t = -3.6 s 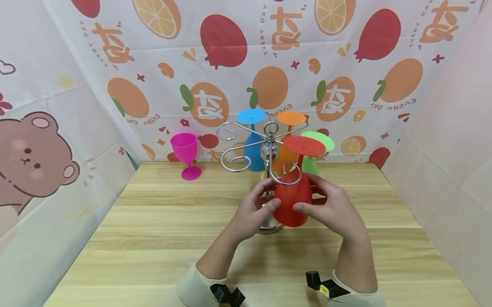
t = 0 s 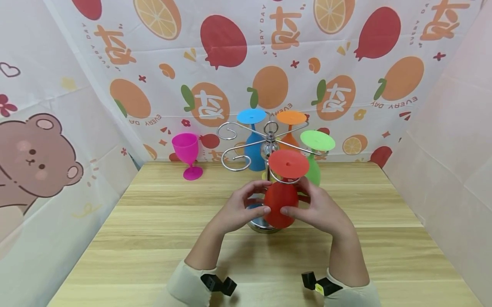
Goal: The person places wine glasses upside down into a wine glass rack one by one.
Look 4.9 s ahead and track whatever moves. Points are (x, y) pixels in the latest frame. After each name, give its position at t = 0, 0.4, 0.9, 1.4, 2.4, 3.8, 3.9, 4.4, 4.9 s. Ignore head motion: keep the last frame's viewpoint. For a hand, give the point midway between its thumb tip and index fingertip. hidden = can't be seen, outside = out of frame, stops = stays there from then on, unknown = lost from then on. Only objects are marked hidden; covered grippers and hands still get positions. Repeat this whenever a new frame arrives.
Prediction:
red plastic wine glass: (283, 192) (283, 191) (283, 191) (284, 192) (284, 192) (295, 177) (297, 173) (302, 164) (303, 157)
chrome wine glass rack: (268, 173) (268, 173) (268, 173) (268, 173) (268, 173) (266, 168) (267, 167) (268, 163) (267, 160)
left hand: (258, 197) (251, 186) (256, 177) (262, 178) (260, 180) (258, 175) (259, 173) (260, 168) (261, 165)
right hand: (270, 194) (270, 193) (271, 194) (272, 191) (282, 178) (294, 163) (297, 160) (305, 148) (308, 139)

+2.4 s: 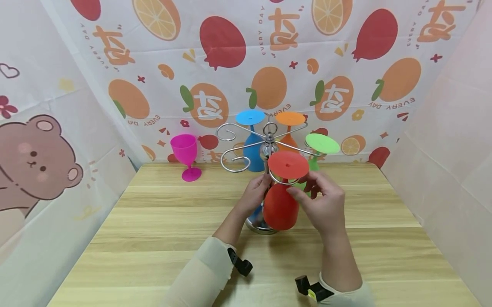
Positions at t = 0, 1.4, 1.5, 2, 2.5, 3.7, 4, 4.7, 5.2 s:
red plastic wine glass: (283, 193) (294, 177) (296, 174) (301, 164) (301, 157) stops
chrome wine glass rack: (267, 173) (266, 168) (266, 168) (267, 164) (266, 160) (267, 163) stops
left hand: (260, 181) (257, 175) (258, 174) (259, 168) (260, 166) (259, 178) (259, 182) (257, 183) (211, 190)
right hand: (281, 179) (293, 164) (296, 160) (304, 148) (307, 139) (255, 175) (255, 169) (256, 172) (256, 175)

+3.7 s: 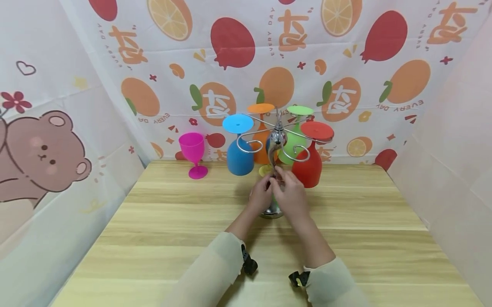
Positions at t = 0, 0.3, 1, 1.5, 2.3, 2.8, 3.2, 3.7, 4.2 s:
pink plastic wine glass: (194, 153) (194, 153) (194, 153) (194, 153) (197, 152) (196, 154) (194, 156) (194, 158) (200, 180)
left hand: (265, 176) (265, 181) (263, 182) (218, 187) (188, 138) (188, 141) (187, 142) (186, 144) (190, 159)

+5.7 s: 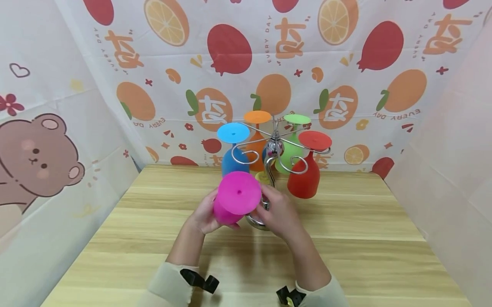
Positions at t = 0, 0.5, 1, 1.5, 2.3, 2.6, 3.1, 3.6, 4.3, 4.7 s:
pink plastic wine glass: (234, 200) (250, 200) (261, 197) (263, 197) (265, 196) (267, 193) (265, 189) (261, 182) (258, 177) (254, 174)
left hand: (221, 185) (235, 190) (249, 189) (245, 192) (244, 192) (245, 194) (246, 195) (244, 192) (241, 187) (236, 184)
right hand: (238, 194) (233, 206) (246, 200) (248, 201) (251, 198) (253, 196) (256, 193) (253, 189) stops

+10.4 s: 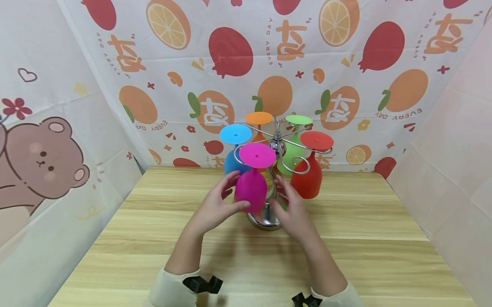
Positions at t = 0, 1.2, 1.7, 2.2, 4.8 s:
red plastic wine glass: (309, 167) (309, 167) (307, 172) (303, 176) (269, 175)
pink plastic wine glass: (252, 181) (251, 180) (244, 180) (239, 180) (204, 174)
chrome wine glass rack: (273, 171) (274, 170) (269, 172) (267, 173) (236, 171)
left hand: (232, 187) (270, 197) (261, 185) (254, 175) (231, 180)
right hand: (258, 189) (260, 187) (256, 184) (257, 190) (239, 196)

